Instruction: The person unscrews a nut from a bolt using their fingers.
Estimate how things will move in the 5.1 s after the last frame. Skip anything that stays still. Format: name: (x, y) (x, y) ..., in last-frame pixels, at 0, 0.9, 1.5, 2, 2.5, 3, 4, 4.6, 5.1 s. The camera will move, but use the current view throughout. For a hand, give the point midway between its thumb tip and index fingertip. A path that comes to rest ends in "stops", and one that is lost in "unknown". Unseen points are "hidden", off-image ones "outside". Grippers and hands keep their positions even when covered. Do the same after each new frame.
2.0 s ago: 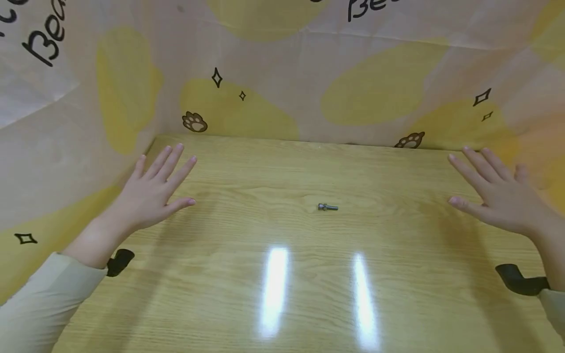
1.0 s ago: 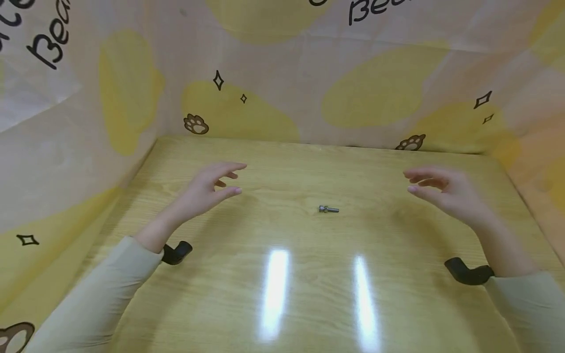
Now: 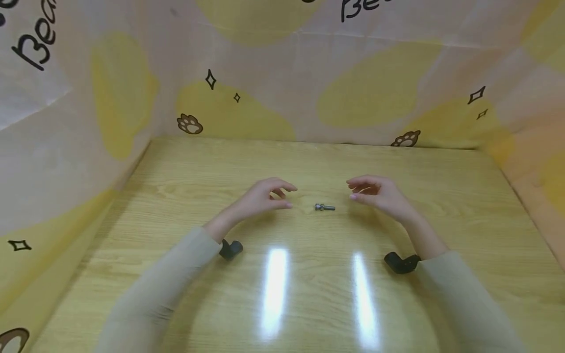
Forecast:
silver metal bolt: (325, 207) (325, 207) (322, 207) (323, 204) (324, 198) (326, 195) (325, 195) (320, 196) (320, 197)
silver hex nut: (321, 207) (321, 207) (321, 207) (321, 204) (322, 198) (323, 195) (321, 195) stops
left hand: (291, 199) (314, 204) (316, 208) (317, 205) (318, 201) (317, 197) (316, 198) stops
right hand: (347, 191) (323, 204) (317, 209) (317, 206) (319, 201) (320, 195) (318, 195) stops

